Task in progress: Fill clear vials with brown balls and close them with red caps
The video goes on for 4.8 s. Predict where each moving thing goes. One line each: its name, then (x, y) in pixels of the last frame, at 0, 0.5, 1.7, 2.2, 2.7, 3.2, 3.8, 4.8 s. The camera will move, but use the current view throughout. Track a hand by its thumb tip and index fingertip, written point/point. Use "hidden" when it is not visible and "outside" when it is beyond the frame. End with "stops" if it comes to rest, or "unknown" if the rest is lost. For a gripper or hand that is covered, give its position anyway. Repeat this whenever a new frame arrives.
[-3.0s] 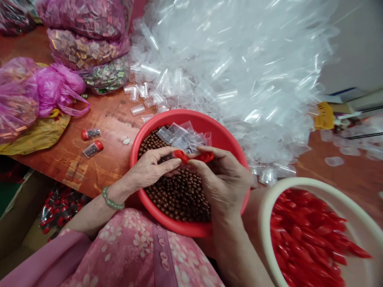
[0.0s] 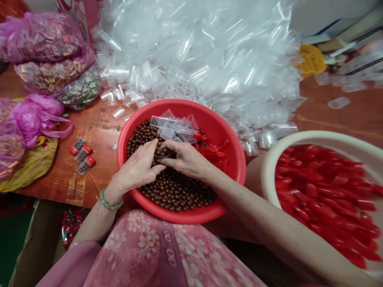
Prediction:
clear vial: (162, 151) (164, 155) (156, 158) (160, 166) (158, 168) (156, 163) (155, 159) (148, 155)
red cap: hidden hidden (191, 145) (201, 151) (179, 162) (183, 160) (187, 158) (171, 156)
left hand: (162, 166)/(161, 142) (163, 163)/(170, 142) (170, 162)/(167, 158) (182, 179)/(172, 167) (177, 183)/(168, 173) (168, 177)/(169, 159) (145, 140)/(166, 149) (167, 162)/(159, 149)
right hand: (160, 160)/(157, 157) (168, 161)/(159, 151) (196, 150)/(192, 142) (179, 161)/(181, 151) (164, 174)/(169, 171) (173, 167)/(174, 164) (179, 159)/(175, 156) (171, 159)/(165, 151)

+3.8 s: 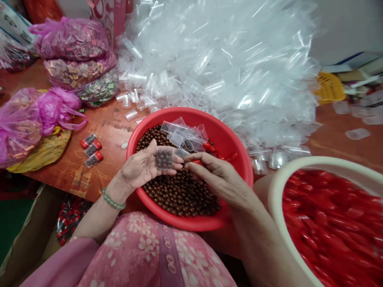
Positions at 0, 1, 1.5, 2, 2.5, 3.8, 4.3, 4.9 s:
clear vial: (165, 159) (158, 154) (160, 158) (177, 165) (176, 157) (170, 164) stops
red cap: (196, 163) (181, 158) (187, 165) (205, 158) (211, 147) (176, 155) (177, 159) (174, 159)
left hand: (158, 139)/(177, 151) (176, 162)/(170, 150) (181, 167)/(172, 155) (182, 169)/(190, 160) (188, 167)/(189, 156) (180, 168)/(181, 168) (178, 171)/(183, 169) (181, 173)/(178, 171)
right hand: (188, 162)/(183, 160) (181, 161)/(175, 153) (172, 174)/(175, 167) (193, 156)/(200, 157) (211, 149)/(207, 139) (179, 157)/(178, 152) (177, 167)/(174, 157) (163, 174)/(167, 148)

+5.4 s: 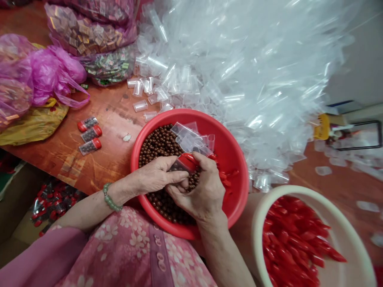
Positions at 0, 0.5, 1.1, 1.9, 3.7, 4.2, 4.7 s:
clear vial: (181, 167) (179, 169) (180, 173) (182, 172) (175, 177) (184, 183) (178, 190)
red cap: (189, 161) (187, 163) (185, 166) (188, 164) (180, 167) (187, 170) (185, 177)
left hand: (198, 177)/(188, 178) (197, 176)/(188, 178) (188, 154)/(186, 170) (203, 174)/(190, 180) (180, 154)/(184, 174) (188, 157)/(188, 176) (179, 163)/(185, 183)
right hand: (171, 177)/(192, 151) (168, 176)/(191, 152) (163, 175)/(189, 153) unknown

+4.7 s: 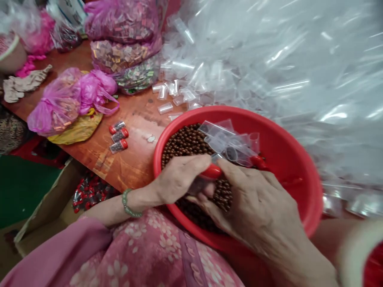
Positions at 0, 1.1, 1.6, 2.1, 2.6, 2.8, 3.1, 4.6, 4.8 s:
clear vial: (202, 183) (107, 138) stops
red cap: (210, 171) (114, 140) stops
clear vial: hidden (236, 136) (194, 170) (198, 166) (202, 158) (205, 157) (203, 170) (221, 162) (217, 162)
left hand: (203, 157)/(210, 178) (194, 164)/(185, 164) (186, 165)/(181, 168) (184, 161)/(186, 161) (194, 154)/(203, 149) (212, 168)/(214, 153) (201, 148)/(202, 138) (228, 171)/(234, 166) (226, 171)/(232, 165)
right hand: (201, 191)/(216, 160) (222, 140)/(220, 127) (206, 175)/(201, 180) (204, 173)/(194, 174) (198, 164)/(199, 161) (203, 164)/(202, 161) (208, 173)/(199, 173) (271, 177)/(262, 173) (273, 179)/(262, 175)

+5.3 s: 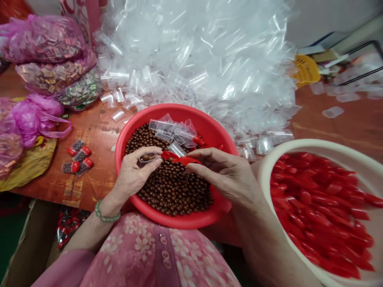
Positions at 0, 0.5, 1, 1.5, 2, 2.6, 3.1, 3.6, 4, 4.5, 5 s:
clear vial: (148, 159) (158, 173) (148, 163) (152, 168) (150, 165) (152, 170) (153, 166) (149, 169) (145, 168) (142, 170) (141, 168)
red cap: (188, 161) (179, 163) (169, 164) (170, 166) (172, 168) (161, 162) (172, 156) (155, 162) (150, 156) (146, 154) (145, 154)
left hand: (163, 161)/(163, 155) (169, 174)/(177, 165) (168, 167)/(169, 159) (177, 180)/(168, 174) (172, 172)/(168, 167) (172, 179)/(170, 179) (171, 172)/(174, 169) (173, 177)/(165, 179) (165, 171)/(163, 182) (138, 136)/(155, 162) (144, 144)/(150, 157)
right hand: (184, 166)/(184, 158) (177, 167)/(172, 161) (171, 171)/(164, 163) (175, 176)/(157, 162) (169, 175)/(168, 171) (159, 167)/(161, 163) (170, 160)/(175, 154) (154, 165)/(157, 162) (147, 184)/(149, 154) (139, 176)/(144, 154) (137, 174)/(142, 156)

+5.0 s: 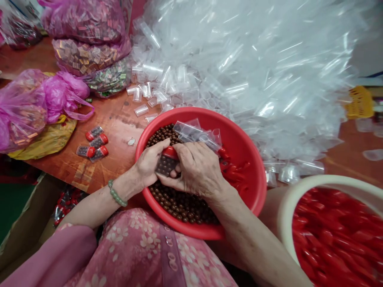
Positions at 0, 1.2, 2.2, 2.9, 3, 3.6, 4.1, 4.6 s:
clear vial: (166, 164) (104, 142) (87, 148) stops
red cap: (170, 151) (112, 139) (94, 150) stops
clear vial: (199, 158) (199, 158) (195, 164) (184, 185) (184, 184) (183, 169) (191, 168) (188, 165)
left hand: (170, 141)/(176, 155) (109, 141)/(117, 136) (173, 171)/(171, 166) (173, 189)/(182, 175) (174, 187)/(184, 175) (188, 176)/(196, 173) (194, 175)/(198, 169) (190, 170)/(193, 166)
right hand: (158, 170)/(167, 153) (197, 148)/(194, 136) (185, 167)/(195, 165) (178, 176)/(184, 175) (178, 175)/(182, 176) (191, 171)/(184, 168) (238, 168)/(230, 166) (219, 172)/(222, 167)

